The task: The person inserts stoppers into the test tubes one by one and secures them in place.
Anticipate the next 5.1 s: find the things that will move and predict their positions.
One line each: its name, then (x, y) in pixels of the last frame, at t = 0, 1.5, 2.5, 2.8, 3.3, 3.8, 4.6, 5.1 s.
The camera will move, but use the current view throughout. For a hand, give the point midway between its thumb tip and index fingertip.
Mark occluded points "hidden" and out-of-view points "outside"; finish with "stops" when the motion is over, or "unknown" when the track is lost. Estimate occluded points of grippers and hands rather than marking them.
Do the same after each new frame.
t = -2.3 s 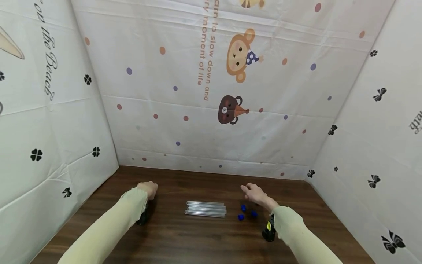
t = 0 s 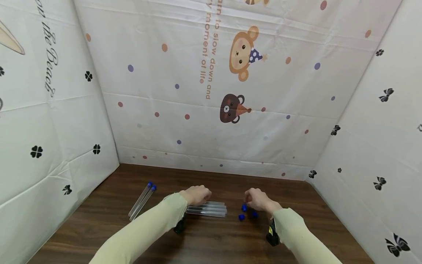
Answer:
clear test tube: (208, 203) (206, 198) (206, 195) (207, 194) (210, 189) stops
blue stopper: (244, 208) (240, 209) (238, 193) (237, 194) (235, 191) (233, 190) (231, 191) (229, 191)
left hand: (206, 204) (206, 199) (207, 197) (209, 196) (211, 191) stops
right hand: (249, 206) (242, 212) (241, 198) (240, 198) (237, 196) (235, 194) (232, 195) (231, 195)

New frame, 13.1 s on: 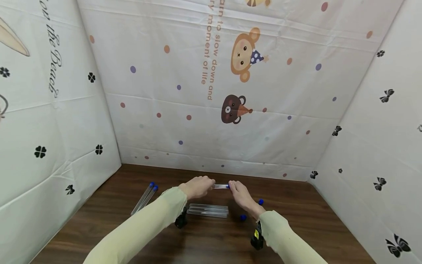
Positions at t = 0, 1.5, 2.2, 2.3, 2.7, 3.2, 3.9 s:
clear test tube: (211, 186) (211, 184) (212, 184) (212, 184) (214, 184) (210, 186) (177, 191)
blue stopper: (228, 186) (229, 185) (230, 186) (230, 186) (231, 184) (225, 182) (190, 176)
left hand: (212, 192) (215, 189) (216, 191) (217, 191) (217, 190) (213, 190) (184, 187)
right hand: (233, 188) (231, 186) (232, 189) (232, 189) (233, 186) (238, 184) (250, 192)

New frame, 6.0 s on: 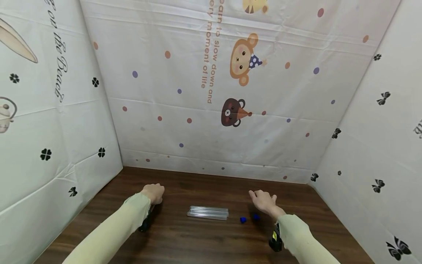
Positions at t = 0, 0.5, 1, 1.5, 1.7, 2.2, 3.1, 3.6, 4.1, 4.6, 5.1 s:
clear test tube: (209, 208) (209, 208) (210, 209) (211, 209) (209, 207) (208, 194) (210, 188) stops
blue stopper: (243, 219) (243, 219) (241, 220) (238, 212) (237, 209) (237, 191) (229, 189) stops
left hand: (159, 199) (202, 201) (208, 211) (210, 211) (211, 208) (210, 197) (212, 191) (212, 193) stops
right hand: (253, 196) (243, 216) (243, 225) (240, 219) (238, 211) (238, 194) (231, 192) (231, 193) (232, 194) (234, 192) (234, 190)

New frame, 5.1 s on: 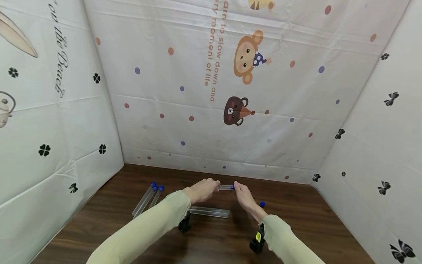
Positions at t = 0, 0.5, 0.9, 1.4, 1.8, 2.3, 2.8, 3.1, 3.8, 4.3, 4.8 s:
clear test tube: (215, 188) (215, 186) (216, 186) (194, 187) (169, 192) hidden hidden hidden (154, 203) stops
blue stopper: (233, 187) (234, 186) (234, 186) (207, 175) (181, 178) hidden hidden hidden (163, 188) stops
left hand: (215, 194) (218, 191) (219, 193) (199, 186) (175, 189) (165, 198) (160, 199) (159, 199) (203, 204) (206, 211) (208, 210)
right hand: (236, 189) (237, 188) (237, 189) (248, 189) (254, 192) (255, 195) (258, 196) (259, 197) stops

